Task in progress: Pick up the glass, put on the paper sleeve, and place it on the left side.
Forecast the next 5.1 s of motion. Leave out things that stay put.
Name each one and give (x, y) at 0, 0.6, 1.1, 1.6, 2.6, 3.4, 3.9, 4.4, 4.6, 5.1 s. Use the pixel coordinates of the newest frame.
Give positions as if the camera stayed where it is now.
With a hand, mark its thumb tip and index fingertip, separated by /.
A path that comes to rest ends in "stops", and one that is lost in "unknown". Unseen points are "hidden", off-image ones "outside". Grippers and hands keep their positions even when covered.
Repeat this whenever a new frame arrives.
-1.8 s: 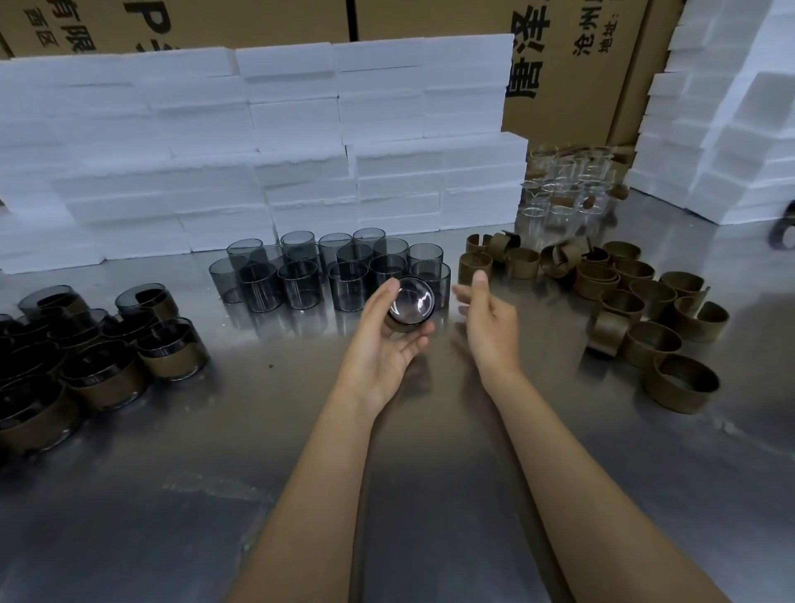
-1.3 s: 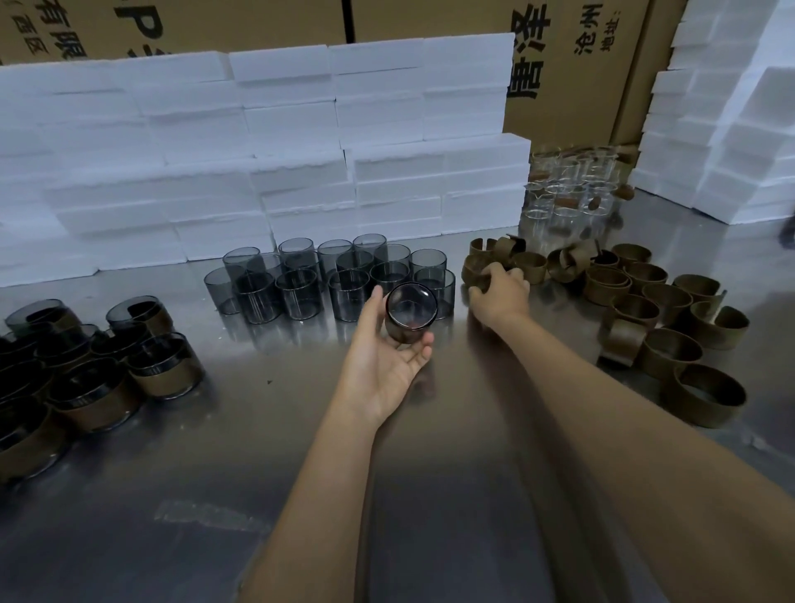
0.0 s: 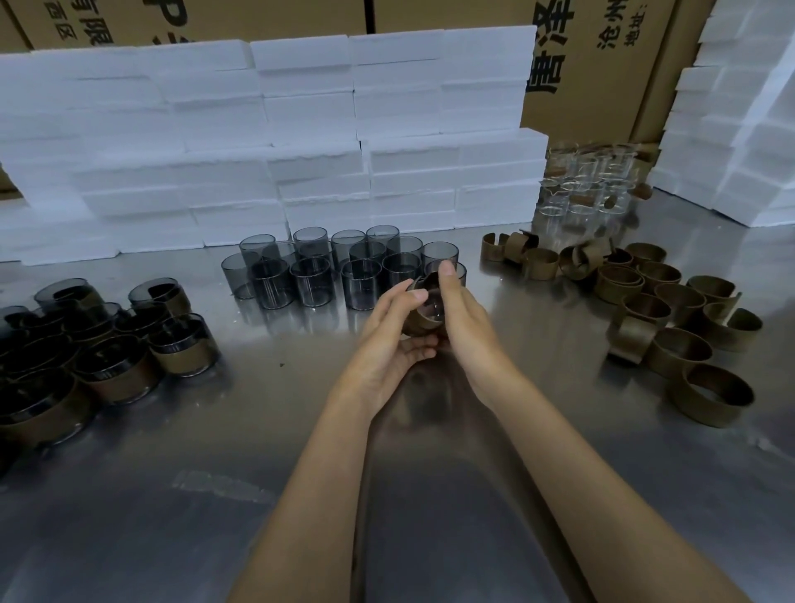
smoky gray ribbed glass: (426, 305) (431, 305) (431, 339) (444, 341) (442, 346) (486, 320) (471, 286) (433, 270) (428, 270) (427, 280)
brown paper sleeve: (424, 316) (431, 323) (431, 332) (443, 333) (441, 333) (485, 320) (473, 286) (433, 274) (428, 271) (427, 282)
left hand: (427, 296)/(423, 290) (428, 313)/(431, 288) (406, 290)/(423, 317) (421, 292)/(442, 314) (402, 270)/(400, 324) (438, 322)/(452, 296) (476, 326)/(457, 266) (431, 284)/(408, 260) (411, 288)/(403, 272) (410, 299)/(409, 281)
right hand: (443, 261)/(418, 293) (453, 264)/(441, 299) (448, 281)/(423, 312) (438, 290)/(440, 308) (440, 278)/(462, 323) (486, 273)/(450, 302) (488, 271)/(439, 284) (441, 275)/(445, 275) (451, 276)/(438, 276) (448, 285)/(440, 277)

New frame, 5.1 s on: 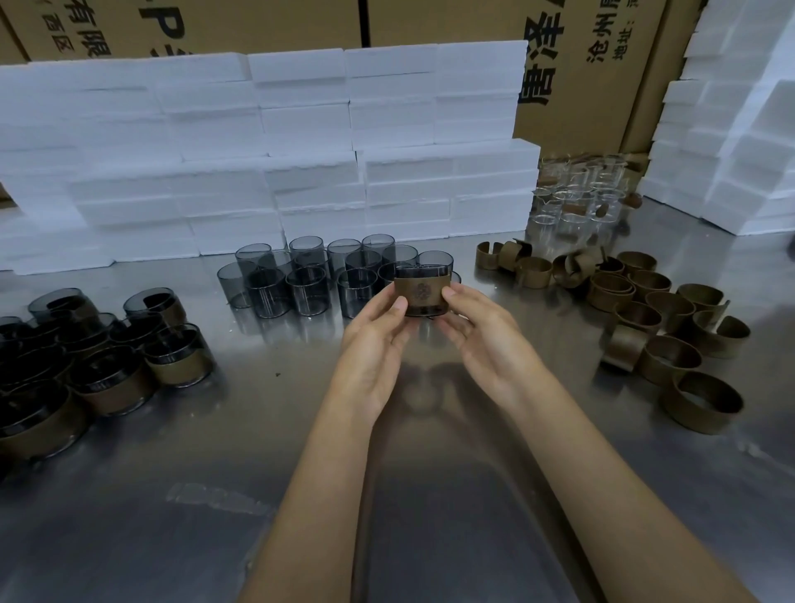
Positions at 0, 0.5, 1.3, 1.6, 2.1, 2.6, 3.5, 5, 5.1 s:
smoky gray ribbed glass: (422, 290) (403, 307) (242, 347) (225, 346) (210, 346) stops
brown paper sleeve: (422, 292) (403, 317) (245, 357) (228, 356) (214, 356) stops
smoky gray ribbed glass: (441, 292) (441, 292) (441, 292) (441, 292) (441, 292) (439, 297) (422, 315) stops
left hand: (405, 309)/(404, 290) (430, 312)/(398, 281) (316, 322)/(303, 287) (293, 328)/(260, 311) (317, 327)/(318, 309) (401, 325)/(406, 312) (415, 292)/(435, 302) (407, 298)/(413, 291) (402, 302)/(407, 290)
right hand: (443, 294)/(435, 287) (432, 310)/(427, 297) (430, 327)/(424, 329) (449, 322)/(442, 325) (433, 312)/(465, 292) (422, 291)/(445, 296) (436, 279)/(403, 299) (448, 278)/(413, 298) (459, 281)/(417, 299)

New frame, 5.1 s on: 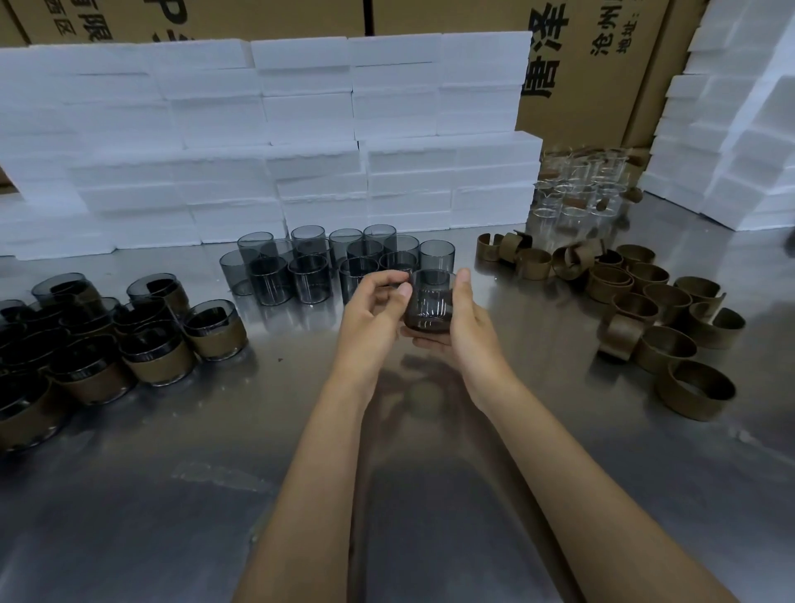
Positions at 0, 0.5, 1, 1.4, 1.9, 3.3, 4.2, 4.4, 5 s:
smoky gray ribbed glass: (430, 301) (416, 298) (429, 297) (441, 291) (446, 295) (447, 293) (431, 301) (427, 306) (422, 299)
left hand: (404, 289)/(408, 278) (435, 285)/(435, 293) (418, 279)/(437, 299) (432, 299)/(432, 266) (460, 320)/(439, 268) (468, 308)/(415, 248) (413, 276)/(437, 292) (411, 283)/(434, 296) (408, 281)/(415, 276)
right hand: (460, 269)/(418, 287) (431, 277)/(436, 284) (454, 266)/(418, 284) (460, 278)/(426, 286) (465, 279)/(436, 287) (460, 286)/(441, 302) (426, 285)/(463, 316) (464, 272)/(458, 316) (521, 285)/(525, 274)

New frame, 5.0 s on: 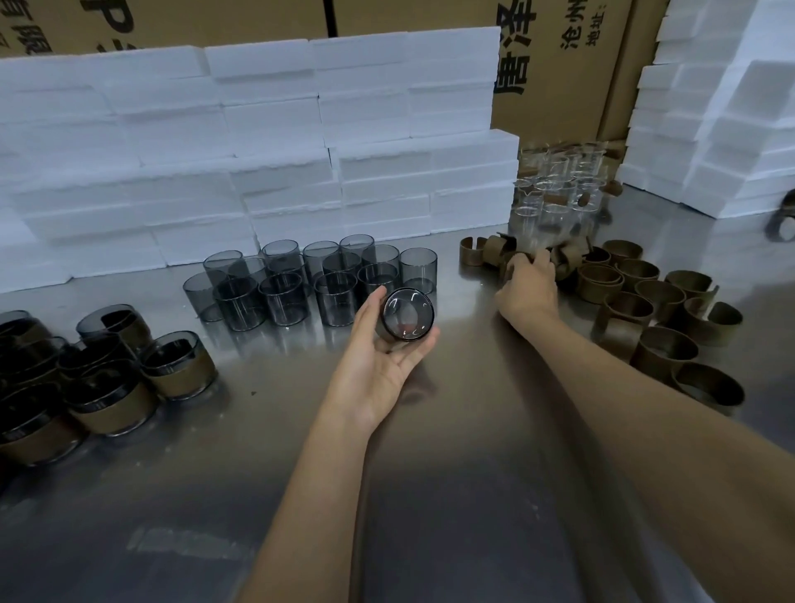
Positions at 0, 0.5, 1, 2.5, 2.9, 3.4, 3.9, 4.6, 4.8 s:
smoky gray ribbed glass: (405, 316) (388, 314) (388, 313) (419, 326) (410, 326) (397, 352) (421, 368) (425, 372) (431, 343)
brown paper sleeve: (515, 264) (409, 283) (403, 287) (423, 340) (413, 342) (398, 346) (421, 360) (425, 368) (431, 335)
left hand: (388, 297)/(396, 289) (379, 284)/(392, 291) (406, 299)/(387, 293) (425, 336)/(418, 297) (371, 293)/(401, 319) (374, 299)/(386, 323) (407, 316)/(408, 337) (396, 308)/(403, 344) (402, 286)/(429, 312)
right hand: (508, 290)/(511, 278) (394, 296)/(414, 302) (410, 318)/(399, 320) (432, 272)/(410, 319) (422, 285)/(411, 314) (402, 309)/(393, 332) (417, 319)/(417, 331) (420, 321)/(426, 334) (424, 281)/(425, 305)

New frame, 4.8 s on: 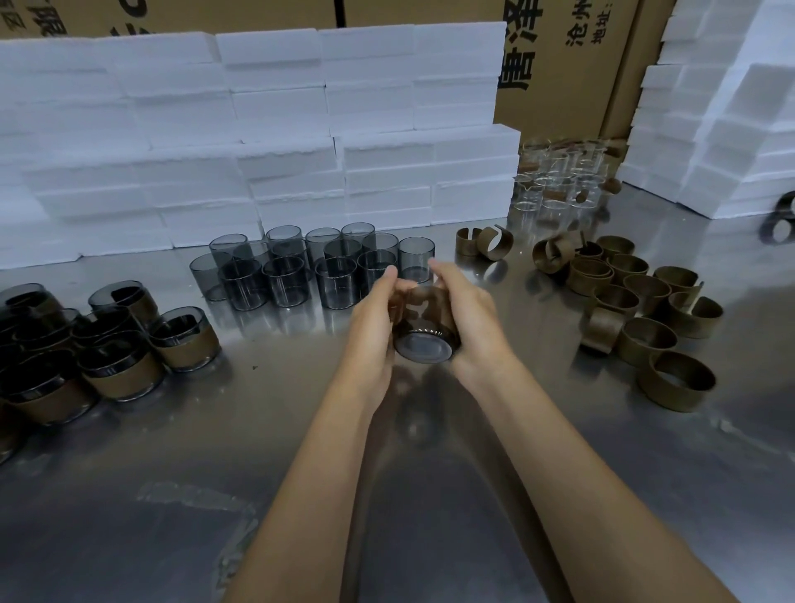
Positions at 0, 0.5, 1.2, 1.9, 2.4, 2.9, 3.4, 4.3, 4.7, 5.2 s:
smoky gray ribbed glass: (425, 324) (413, 299) (376, 280) (394, 278) (308, 310) (248, 329) (226, 332) (169, 296) stops
brown paper sleeve: (425, 316) (409, 300) (376, 280) (394, 283) (336, 304) (281, 325) (229, 344) (178, 301) stops
smoky gray ribbed glass: (416, 259) (416, 259) (416, 259) (416, 259) (416, 259) (416, 259) (416, 259) (416, 259) (416, 259) (427, 272)
left hand: (399, 270)/(424, 295) (377, 278)/(400, 273) (363, 271)/(391, 274) (366, 273)/(384, 278) (353, 306)/(313, 282) (295, 312)/(252, 269) (277, 325)/(266, 305) (370, 315)/(363, 280) (415, 289)/(397, 242) (427, 276)/(420, 273)
right hand: (420, 265)/(420, 288) (438, 270)/(399, 283) (417, 278)/(400, 277) (403, 286)/(388, 281) (373, 319)/(395, 290) (380, 316)/(400, 299) (389, 314)/(401, 302) (449, 297)/(442, 298) (457, 293)/(446, 292) (458, 295)/(451, 293)

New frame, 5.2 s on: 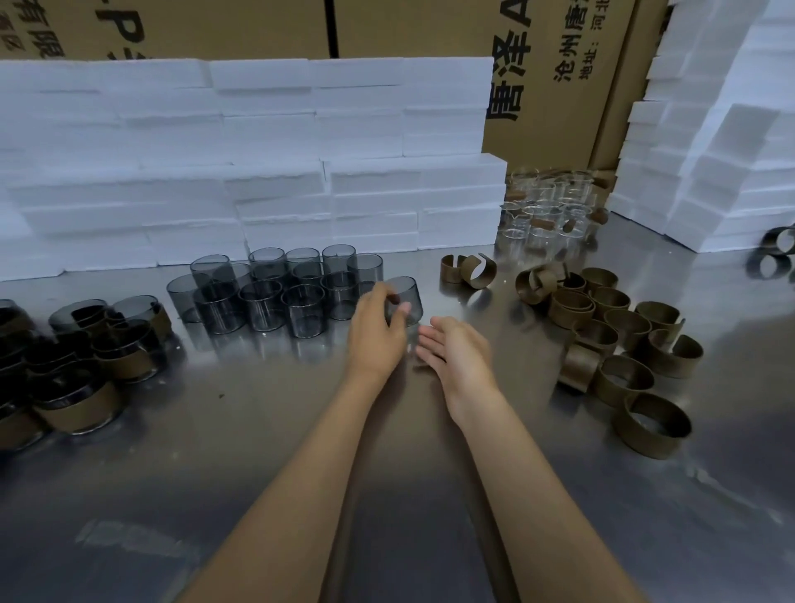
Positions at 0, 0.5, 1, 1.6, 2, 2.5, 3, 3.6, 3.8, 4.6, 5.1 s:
smoky gray ribbed glass: (402, 301) (384, 324) (378, 321) (377, 322) (384, 322) (379, 319) (368, 324) (376, 320) (362, 331) (393, 328) (359, 312)
left hand: (404, 304)/(397, 301) (375, 318)/(371, 323) (345, 312)/(354, 315) (378, 305)/(397, 307) (388, 302)/(391, 303) (353, 299)/(365, 311) (374, 300)/(380, 313) (393, 343)/(374, 293) (395, 321)/(367, 302) (409, 355)/(382, 287) (331, 297)/(341, 271)
right hand: (434, 325)/(426, 323) (397, 283)/(365, 316) (407, 301)/(393, 307) (375, 285)/(339, 331) (418, 292)/(363, 317) (402, 299)/(378, 315) (391, 298)/(362, 308) (397, 309)/(376, 318) (387, 316)/(366, 321) (402, 322)/(387, 328) (339, 315)/(368, 308)

